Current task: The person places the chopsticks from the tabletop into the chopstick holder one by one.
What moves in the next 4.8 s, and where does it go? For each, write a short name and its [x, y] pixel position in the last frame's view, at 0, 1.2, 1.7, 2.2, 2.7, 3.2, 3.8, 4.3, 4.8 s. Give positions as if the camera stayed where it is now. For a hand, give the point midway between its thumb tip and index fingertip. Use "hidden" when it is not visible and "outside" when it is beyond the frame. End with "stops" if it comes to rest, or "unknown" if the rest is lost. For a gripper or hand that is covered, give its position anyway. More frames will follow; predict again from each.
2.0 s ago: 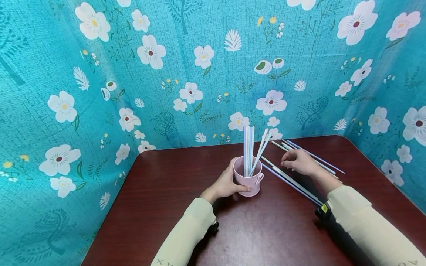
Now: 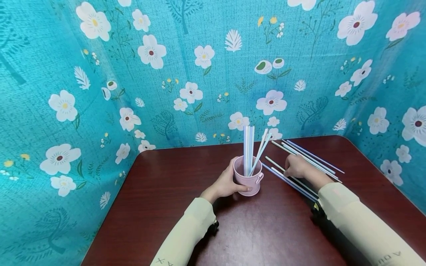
light green chopstick: [294, 178] [292, 158] [290, 138] [282, 124] [267, 127] [255, 143] [248, 149] [241, 153] [238, 155]
right hand: [289, 173] [290, 154] [291, 136] [284, 124] [269, 130] [257, 144] [249, 152] [245, 156] [241, 156]

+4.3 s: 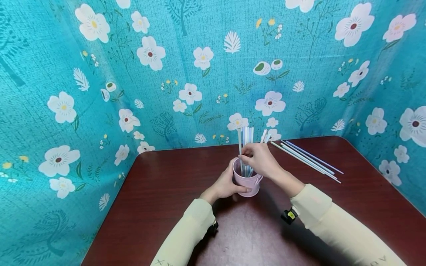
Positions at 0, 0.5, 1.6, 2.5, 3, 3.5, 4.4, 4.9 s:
light green chopstick: [240, 154] [237, 155] [258, 154] stops
right hand: [244, 157] [241, 157] [257, 141] [287, 139] [287, 159] [287, 175] [289, 181] [290, 177]

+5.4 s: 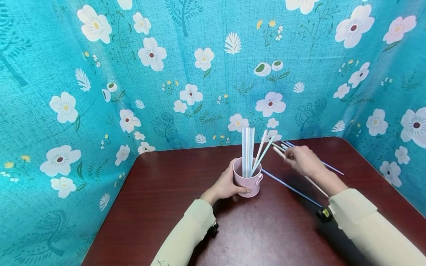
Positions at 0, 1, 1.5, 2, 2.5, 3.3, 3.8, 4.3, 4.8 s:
pale pink chopstick: [301, 172] [291, 131] [283, 132] [276, 135] [265, 146] [258, 154] stops
right hand: [289, 160] [298, 117] [294, 118] [286, 123] [273, 135] [260, 153] [260, 154] [276, 140] [279, 155]

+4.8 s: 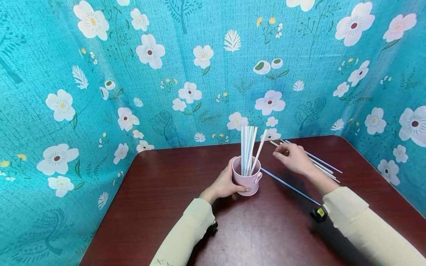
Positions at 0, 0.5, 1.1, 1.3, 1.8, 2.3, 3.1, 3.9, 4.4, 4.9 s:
blue chopstick: [290, 186] [290, 186] [290, 186] [290, 186] [291, 186] [291, 186] [292, 185] [294, 183] [294, 175] [289, 156]
right hand: [278, 154] [276, 174] [278, 177] [279, 178] [282, 180] [283, 182] [285, 181] [288, 174] [288, 165] [288, 146]

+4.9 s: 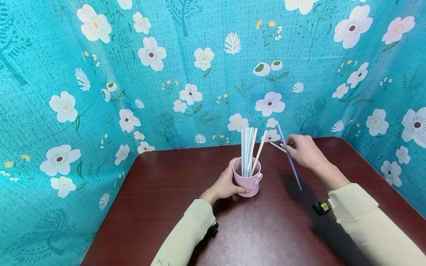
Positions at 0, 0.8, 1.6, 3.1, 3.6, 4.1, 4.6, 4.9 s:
blue chopstick: [290, 157] [283, 137] [276, 132] [259, 150] [256, 152] stops
right hand: [288, 147] [288, 128] [283, 124] [265, 146] [262, 153] [264, 151] [275, 140] [282, 139]

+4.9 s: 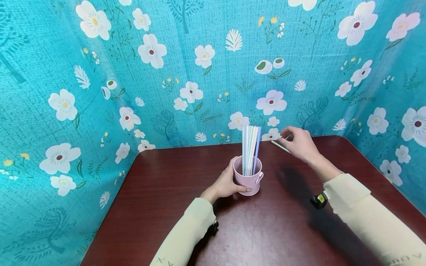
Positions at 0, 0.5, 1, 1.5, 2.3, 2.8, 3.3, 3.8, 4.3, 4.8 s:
pale mint chopstick: [303, 159] [303, 159] [303, 159] [302, 160] [299, 163] [298, 167] [297, 169] [296, 172] [291, 164] [286, 148]
right hand: [284, 138] [293, 143] [297, 152] [298, 157] [294, 158] [289, 160] [287, 162] [290, 166] [287, 157] [285, 139]

